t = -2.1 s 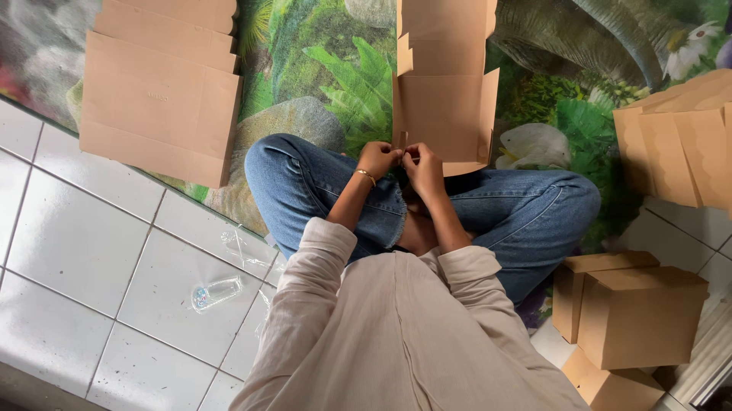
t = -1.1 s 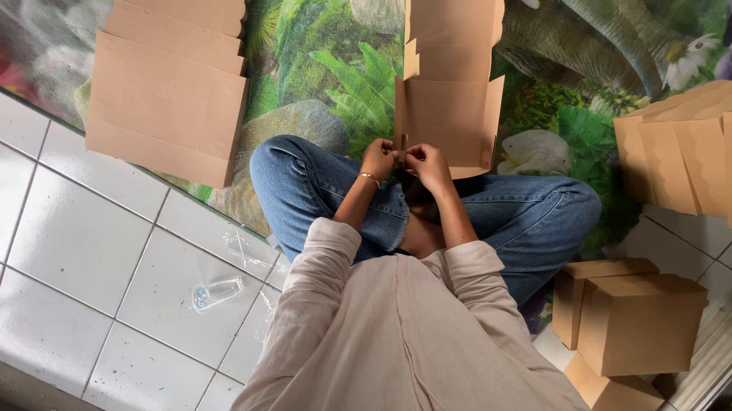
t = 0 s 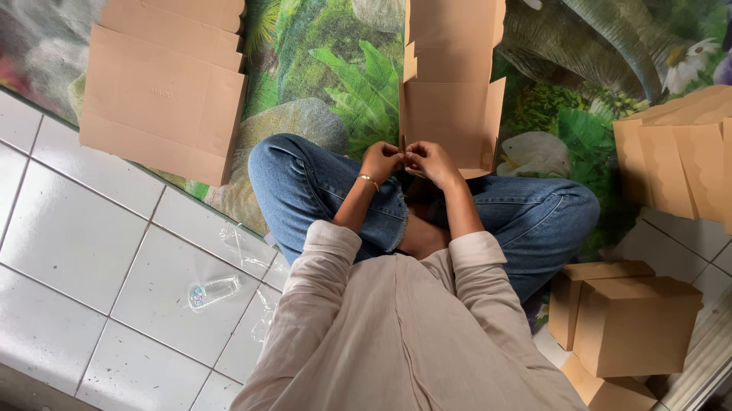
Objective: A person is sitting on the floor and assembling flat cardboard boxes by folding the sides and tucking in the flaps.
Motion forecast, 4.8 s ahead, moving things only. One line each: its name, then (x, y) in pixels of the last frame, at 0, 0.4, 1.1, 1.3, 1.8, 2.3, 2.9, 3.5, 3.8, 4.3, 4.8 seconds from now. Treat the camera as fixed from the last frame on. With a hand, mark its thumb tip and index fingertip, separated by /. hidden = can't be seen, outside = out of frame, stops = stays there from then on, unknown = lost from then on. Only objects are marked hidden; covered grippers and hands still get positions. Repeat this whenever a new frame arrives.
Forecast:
brown cardboard box with scalloped lid: (452, 82) (450, 82) (442, 80) (445, 76) (448, 90) (445, 116) (450, 92) stops
left hand: (406, 157)/(400, 151) (411, 151)/(398, 152) (397, 135)/(368, 112) (430, 62)/(404, 57) (401, 105)/(393, 107) (393, 119)/(390, 121) (417, 81)/(403, 78) (486, 107)/(466, 113) (491, 108)/(472, 116) (486, 118)/(481, 116) (479, 118)/(476, 118)
right hand: (405, 156)/(403, 153) (403, 157)/(401, 154) (476, 113)/(477, 114) (475, 62)/(491, 73) (484, 108)/(493, 108) (473, 95)/(502, 81) (487, 87)/(484, 93) (489, 96)/(487, 88) (490, 112)/(487, 103) (483, 119)/(484, 125) (495, 114)/(493, 119)

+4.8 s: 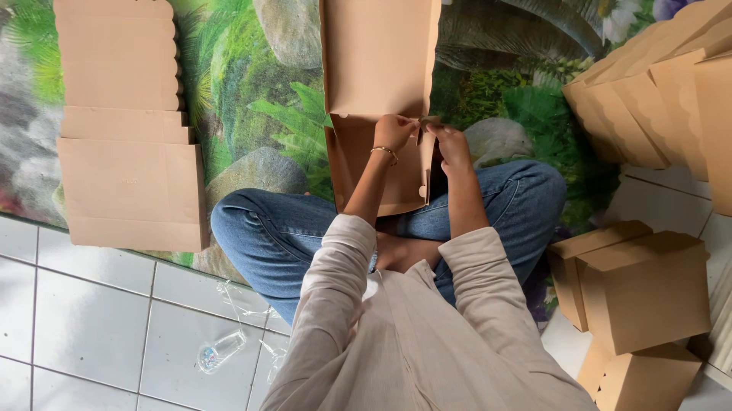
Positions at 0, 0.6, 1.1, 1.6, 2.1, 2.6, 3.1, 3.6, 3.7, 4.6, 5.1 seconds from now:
left hand: (420, 127)/(418, 127) (422, 124)/(416, 124) (421, 126)/(418, 127) (421, 125)/(418, 127) (425, 123)/(423, 128) (427, 119)/(429, 125) (430, 119)/(433, 124) (334, 139)/(313, 129) (334, 130)/(318, 126) (341, 131)/(339, 135) (341, 132)/(341, 132)
right hand: (428, 122)/(429, 126) (426, 123)/(427, 125) (420, 126)/(423, 127) (418, 124)/(420, 123) (426, 124)/(428, 123) (424, 119)/(430, 124) (422, 122)/(434, 122) (409, 132)/(428, 123) (357, 123)/(371, 122) (320, 136)/(324, 136) (319, 137)/(321, 137)

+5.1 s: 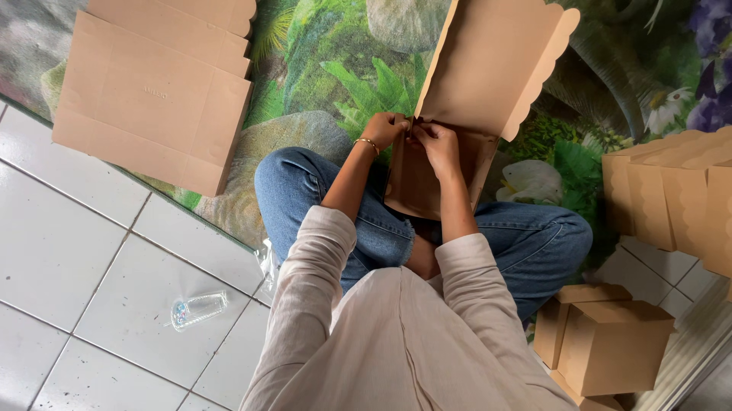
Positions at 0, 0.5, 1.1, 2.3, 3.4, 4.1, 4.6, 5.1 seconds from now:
brown cardboard box with scalloped lid: (464, 114) (463, 115) (461, 115) (460, 113) (458, 111) (458, 111) (453, 110) (446, 110)
right hand: (408, 126)/(407, 126) (407, 123)/(405, 126) (405, 126)/(406, 127) (409, 126)/(407, 124) (409, 121)/(407, 124) (404, 121)/(404, 124) (398, 119)/(407, 121) (388, 128)/(391, 138)

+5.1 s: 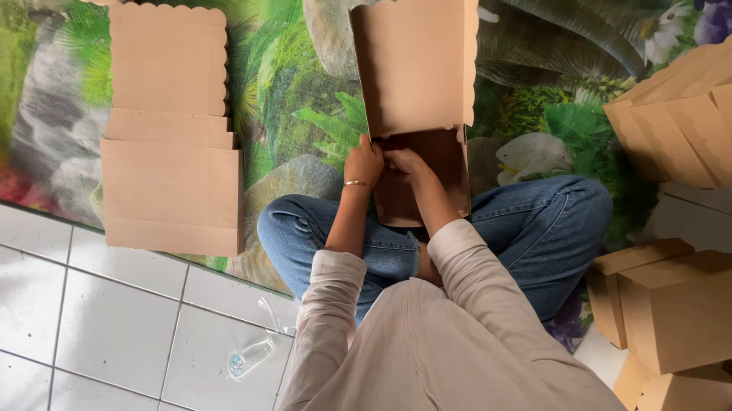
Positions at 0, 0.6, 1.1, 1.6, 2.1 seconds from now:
left hand: (376, 146)/(370, 148) (363, 119)/(349, 114) (400, 90)/(376, 81) (375, 31)/(387, 10) (376, 34)/(383, 34)
right hand: (369, 151)/(377, 159) (511, 85)/(498, 77) (468, 82)/(467, 83) (501, 21)/(488, 2) (486, 30)/(484, 21)

